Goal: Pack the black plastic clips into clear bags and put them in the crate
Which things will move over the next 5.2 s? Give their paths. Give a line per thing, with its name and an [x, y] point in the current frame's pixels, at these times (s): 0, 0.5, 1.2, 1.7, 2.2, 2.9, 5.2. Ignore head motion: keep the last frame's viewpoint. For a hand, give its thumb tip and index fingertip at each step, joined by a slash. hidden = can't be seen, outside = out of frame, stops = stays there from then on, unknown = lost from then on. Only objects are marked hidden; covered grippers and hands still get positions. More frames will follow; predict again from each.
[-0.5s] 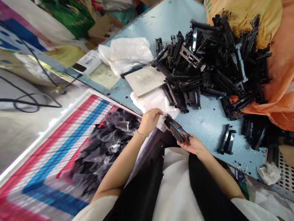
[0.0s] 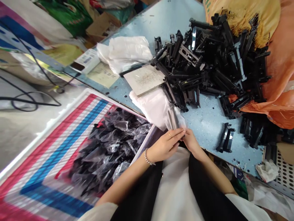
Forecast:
black plastic clip: [174, 122] [130, 127] hidden hidden hidden hidden hidden
black plastic clip: [226, 138] [228, 139] [197, 134] [172, 123] [129, 135] hidden hidden
clear plastic bag: [174, 119] [128, 127] hidden hidden hidden hidden hidden
clear plastic bag: hidden hidden [166, 116] [174, 118] [133, 132] hidden hidden
left hand: [179, 142]/[189, 132] [137, 133]/[141, 128] [166, 117]/[163, 119] [173, 134]/[185, 127] [144, 139]/[145, 132] [173, 119]/[175, 116] unknown
right hand: [176, 130]/[177, 133] [230, 136]/[230, 132] [194, 138]/[191, 140] unknown

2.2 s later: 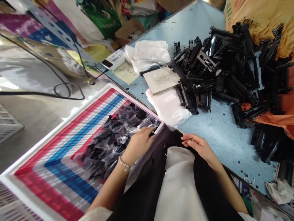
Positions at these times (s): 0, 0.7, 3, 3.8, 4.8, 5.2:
black plastic clip: hidden hidden hidden [238, 118] [230, 131] [238, 141]
left hand: [153, 135]/[155, 129] [184, 120]/[185, 118] unknown
right hand: [186, 142]/[182, 137] [212, 87]/[207, 81] [219, 135]/[215, 145] [224, 121]/[217, 127] [218, 123]/[216, 127] [238, 102]/[238, 99]

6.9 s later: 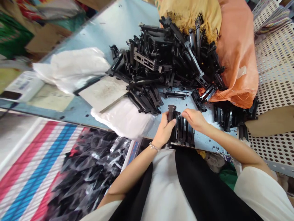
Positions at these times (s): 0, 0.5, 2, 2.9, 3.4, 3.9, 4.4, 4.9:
black plastic clip: [171, 123] [172, 126] [181, 130] stops
black plastic clip: hidden [198, 102] [170, 124] [173, 127] stops
black plastic clip: hidden [208, 95] [208, 95] [176, 127] [176, 131] [173, 134] [169, 132] [165, 125]
left hand: [174, 119]/[172, 112] [170, 121]/[170, 117] [172, 120]/[167, 115] [177, 120]/[179, 121] [179, 132]/[177, 120] [177, 130]/[170, 112] [174, 127]/[170, 112] [167, 118]/[166, 109]
right hand: [179, 117]/[182, 120] [195, 111]/[197, 111] [170, 143]/[175, 138] [189, 122]/[186, 119] [183, 117]/[185, 126] [182, 115]/[183, 127] [178, 118]/[180, 124] [168, 142]/[174, 140]

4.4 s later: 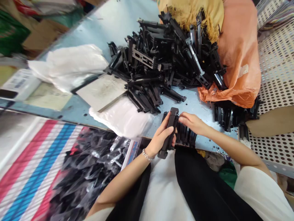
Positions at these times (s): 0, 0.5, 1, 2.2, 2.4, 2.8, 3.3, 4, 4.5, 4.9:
black plastic clip: [166, 117] [166, 117] [166, 117] [166, 117] [166, 117] [166, 117] [166, 117] [170, 128] [152, 122] [133, 114]
black plastic clip: [169, 133] [164, 125] [164, 126] [143, 116] [149, 125] [148, 135] [142, 137] [61, 150] hidden hidden
clear plastic bag: hidden hidden hidden [129, 122] [129, 123] [135, 126] [128, 127] [67, 147] hidden hidden
left hand: [173, 127]/[169, 112] [166, 118]/[165, 109] [166, 121]/[159, 112] [130, 125]/[132, 125] [126, 126]/[131, 125] [124, 126]/[133, 124] [126, 141]/[129, 127] [97, 148]/[100, 142] [134, 125]/[136, 127] [126, 127]/[133, 127]
right hand: [177, 119]/[179, 124] [167, 143]/[173, 141] [191, 127]/[193, 120] [147, 128]/[144, 129] [154, 134]/[147, 139] [157, 138]/[151, 147] [153, 136]/[146, 147] [176, 116]/[168, 116] [163, 127]/[161, 125] [141, 123]/[143, 125]

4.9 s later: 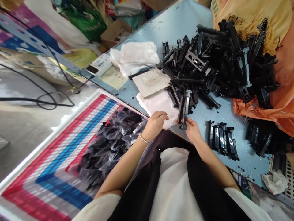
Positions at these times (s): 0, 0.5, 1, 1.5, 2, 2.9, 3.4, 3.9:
black plastic clip: [213, 136] [213, 136] [213, 136] [213, 136] [206, 135] [177, 127] [174, 124] [113, 125]
black plastic clip: [185, 109] [182, 131] [128, 118] hidden hidden hidden hidden hidden
clear plastic bag: [168, 117] [175, 119] [128, 118] hidden hidden hidden hidden hidden
clear plastic bag: hidden hidden hidden [168, 112] [169, 115] [166, 118] [174, 118] [111, 125]
left hand: [164, 118]/[169, 120] [172, 131]/[183, 121] [141, 135]/[144, 130] [169, 122]/[167, 122] [168, 117]/[166, 119] [157, 114]/[164, 111] [179, 145]/[188, 134] [127, 126]/[129, 123]
right hand: [180, 119]/[179, 121] [187, 137]/[182, 142] [181, 143]/[177, 137] [217, 137]/[216, 137] [209, 143]/[208, 141] [180, 132]/[176, 133] [175, 133]/[175, 134] [228, 136]/[221, 130]

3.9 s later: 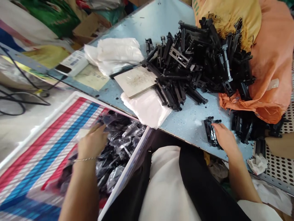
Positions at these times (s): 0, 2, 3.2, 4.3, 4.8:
black plastic clip: [218, 132] [218, 132] [165, 125] [112, 133] hidden
clear plastic bag: hidden hidden [156, 115] [117, 130] hidden
right hand: [215, 127]/[209, 123] [197, 132]/[192, 130] [171, 135]/[170, 135] [169, 138]/[165, 136] [179, 102]/[182, 98]

